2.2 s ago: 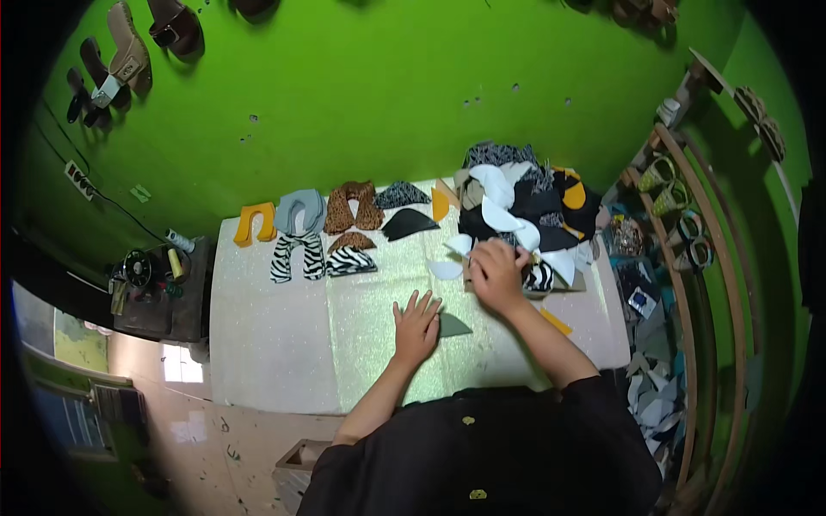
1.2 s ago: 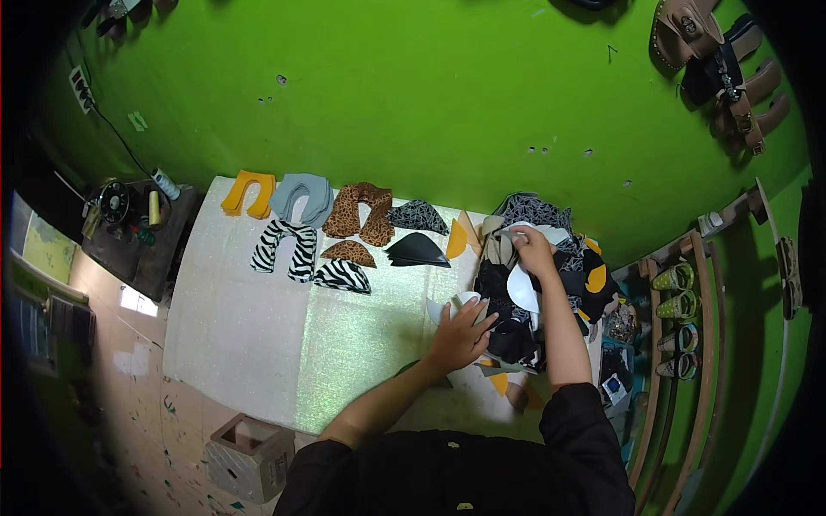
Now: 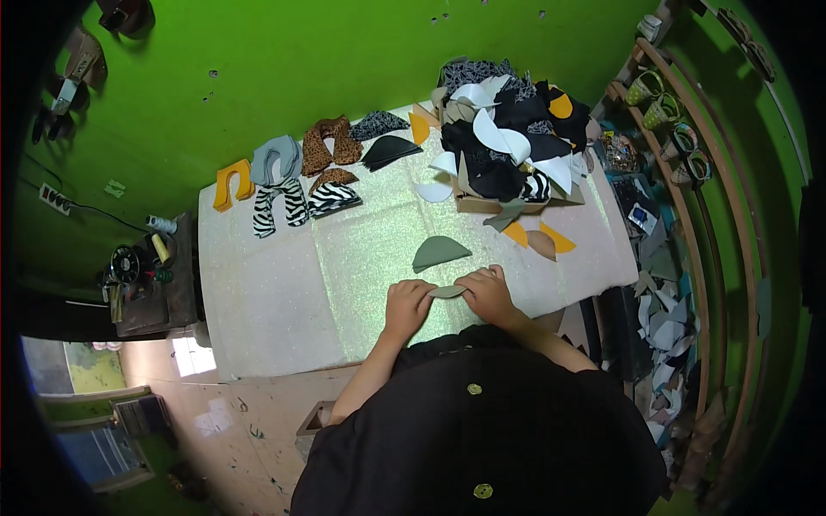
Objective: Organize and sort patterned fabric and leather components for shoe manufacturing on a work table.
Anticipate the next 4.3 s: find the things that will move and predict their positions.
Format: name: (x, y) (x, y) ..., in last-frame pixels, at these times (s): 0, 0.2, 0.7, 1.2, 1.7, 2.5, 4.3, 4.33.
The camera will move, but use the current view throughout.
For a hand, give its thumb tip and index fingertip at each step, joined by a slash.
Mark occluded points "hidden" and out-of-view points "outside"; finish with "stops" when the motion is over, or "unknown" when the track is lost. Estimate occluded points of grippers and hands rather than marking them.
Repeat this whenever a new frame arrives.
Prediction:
olive green half-moon leather piece: (447, 292) (448, 292) (454, 280) (444, 247) (441, 248) (448, 247) (438, 250) (438, 250)
left hand: (432, 298)/(434, 287) (434, 301)/(436, 287) (442, 290)/(440, 278) (428, 257)/(421, 260) (441, 270)/(435, 233) (447, 271)/(449, 251) (422, 257)/(412, 265) (422, 257)/(412, 265)
right hand: (461, 292)/(459, 287) (464, 296)/(459, 277) (462, 295)/(464, 273) (458, 253)/(468, 253) (449, 269)/(445, 231) (473, 271)/(462, 237) (447, 260)/(458, 263) (450, 259)/(460, 262)

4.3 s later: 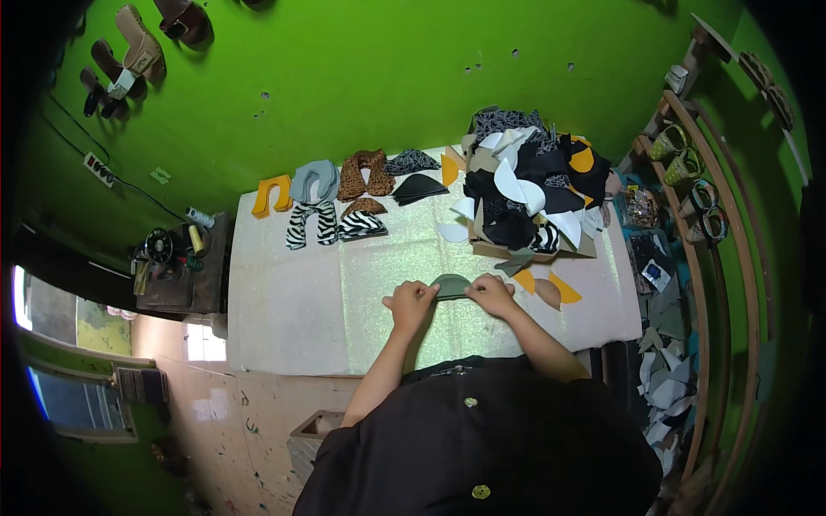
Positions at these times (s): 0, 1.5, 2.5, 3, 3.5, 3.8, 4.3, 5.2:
olive green half-moon leather piece: hidden (486, 161) (489, 157) (495, 149) (433, 267) (453, 294) (454, 317) (450, 286)
left hand: (437, 289)/(427, 296) (450, 287)/(452, 275) (427, 265)/(430, 259) (438, 262)/(444, 255) (419, 266)/(430, 264) (440, 302)/(438, 295) (445, 322)/(442, 316) (437, 295)/(425, 286)
right hand: (462, 295)/(472, 299) (494, 173)/(497, 165) (498, 166)/(499, 164) (505, 160)/(504, 153) (455, 284)/(449, 269) (468, 299)/(468, 294) (471, 319)/(472, 314) (468, 294)/(477, 272)

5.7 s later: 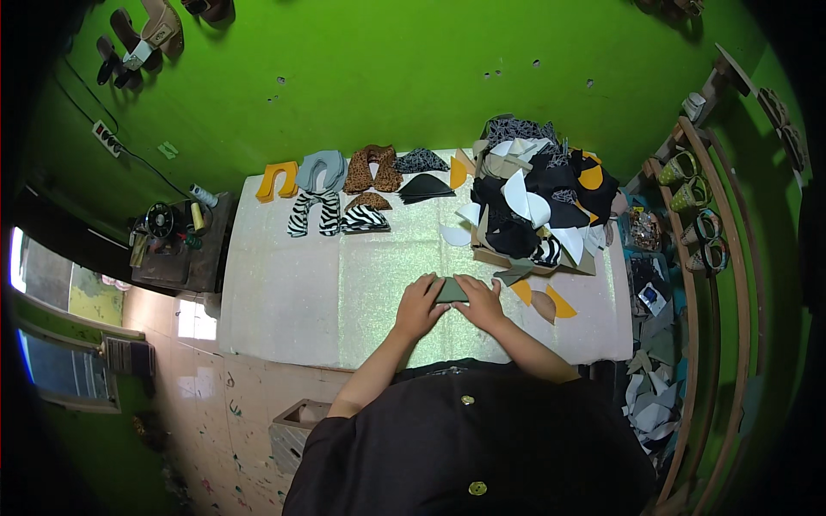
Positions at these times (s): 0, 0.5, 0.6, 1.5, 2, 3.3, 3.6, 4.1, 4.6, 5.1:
small bunch of olive green half-moon leather pieces: hidden hidden hidden (515, 192) (493, 191) (456, 269) (434, 287) (449, 324) stops
left hand: (448, 307)/(443, 281) (449, 314)/(451, 293) (450, 314)/(452, 292) (444, 275)/(447, 269) (438, 275)/(442, 270) (452, 262)/(454, 254) (438, 289)/(421, 265) (442, 331)/(441, 320) (455, 338)/(452, 320) (441, 329)/(443, 320)
right hand: (454, 307)/(456, 279) (505, 205)/(509, 187) (518, 185)/(524, 169) (528, 183)/(530, 187) (494, 200)/(505, 178) (455, 267)/(460, 252) (450, 306)/(450, 299) (460, 329)/(457, 324) (461, 334)/(459, 321) (469, 334)/(468, 323)

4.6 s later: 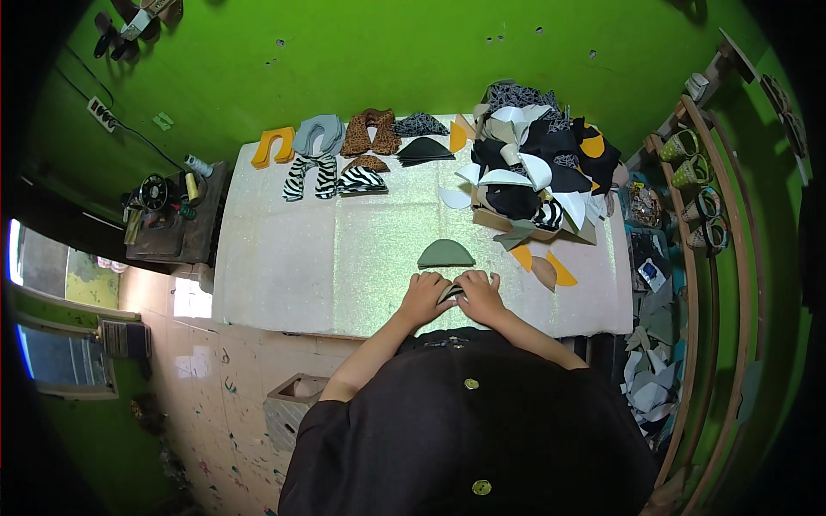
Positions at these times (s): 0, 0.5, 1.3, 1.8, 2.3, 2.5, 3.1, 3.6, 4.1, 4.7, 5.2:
small bunch of olive green half-moon leather pieces: (450, 292) (454, 290) (455, 286) (452, 284) (447, 254) stops
left hand: (454, 304)/(451, 285) (440, 294)/(442, 284) (451, 299)/(450, 285) (440, 291)/(439, 287) (431, 255)/(425, 245) (433, 248)/(425, 236) (444, 274)/(439, 237) (442, 274)/(440, 242) (446, 281)/(450, 256) (442, 281)/(443, 255) (422, 261)/(418, 243)
right hand: (460, 300)/(458, 286) (468, 299)/(467, 289) (468, 299)/(467, 279) (465, 293)/(469, 287) (464, 267)/(469, 266) (465, 260)/(471, 259) (459, 274)/(460, 245) (460, 271)/(462, 250) (460, 274)/(455, 258) (467, 232)/(458, 222) (501, 148)/(504, 142)

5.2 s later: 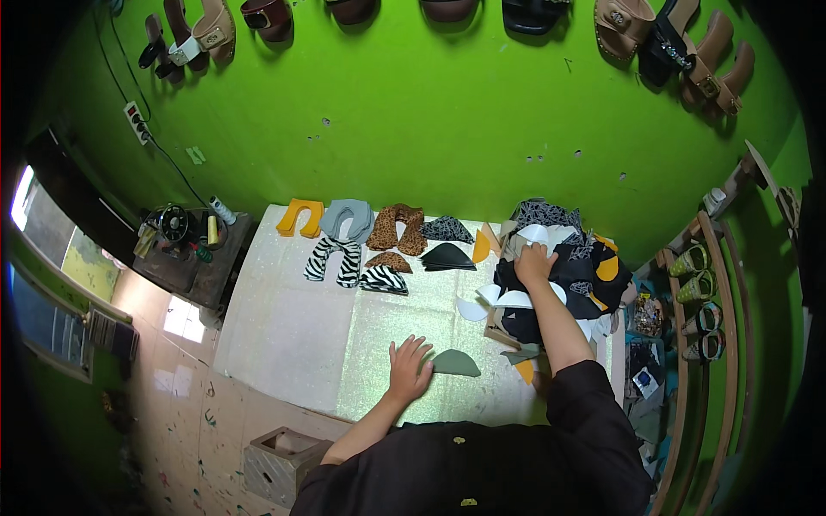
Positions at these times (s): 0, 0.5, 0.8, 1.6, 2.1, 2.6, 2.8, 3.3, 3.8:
olive green half-moon leather piece: hidden (522, 264) (462, 352) (454, 358) stops
olive green half-moon leather piece: hidden hidden hidden hidden hidden hidden hidden (515, 246) (535, 259)
left hand: (432, 364)/(431, 348) (436, 348)/(431, 331) (452, 351)/(451, 341) (439, 358)/(433, 351) (438, 363)/(433, 349) (450, 371)/(448, 367) (447, 367)/(446, 364) (424, 361)/(422, 360) (434, 359)/(432, 357)
right hand: (521, 260)/(524, 253) (534, 267)/(532, 263) (478, 349)/(475, 344) (469, 362)/(474, 354) (469, 363)/(471, 358) (468, 359)/(472, 357) (506, 282)/(508, 282) (516, 262)/(521, 259) (543, 271)/(545, 265)

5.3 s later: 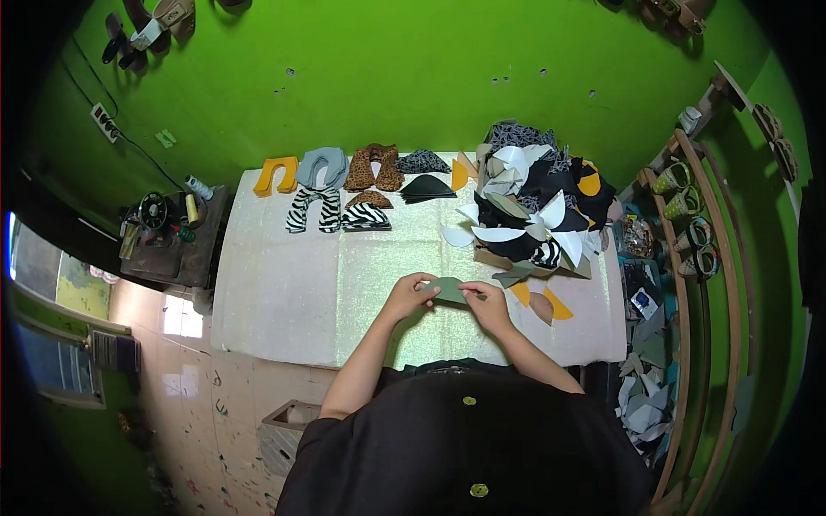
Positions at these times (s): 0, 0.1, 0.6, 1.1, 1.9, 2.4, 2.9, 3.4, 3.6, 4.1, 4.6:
olive green half-moon leather piece: hidden hidden hidden hidden (504, 203) (455, 255) (448, 289) (445, 291) (443, 292) (452, 291) (452, 291)
left hand: (440, 290)/(440, 285) (437, 296)/(433, 284) (431, 297)/(420, 272) (433, 302)/(441, 294) (430, 286)/(435, 275) (437, 279)/(434, 263) (434, 296)/(434, 290) (431, 296)/(422, 278) (432, 299)/(425, 281) (435, 302)/(441, 294) (434, 289)/(438, 278)
right hand: (462, 294)/(458, 285) (466, 293)/(466, 287) (464, 291)/(467, 289) (470, 269)/(470, 265) (514, 215)/(516, 209) (475, 249)/(473, 249) (461, 286)/(461, 284) (461, 295)/(463, 287) (460, 297)/(460, 292) (493, 226)/(495, 214) (506, 217)/(511, 209)

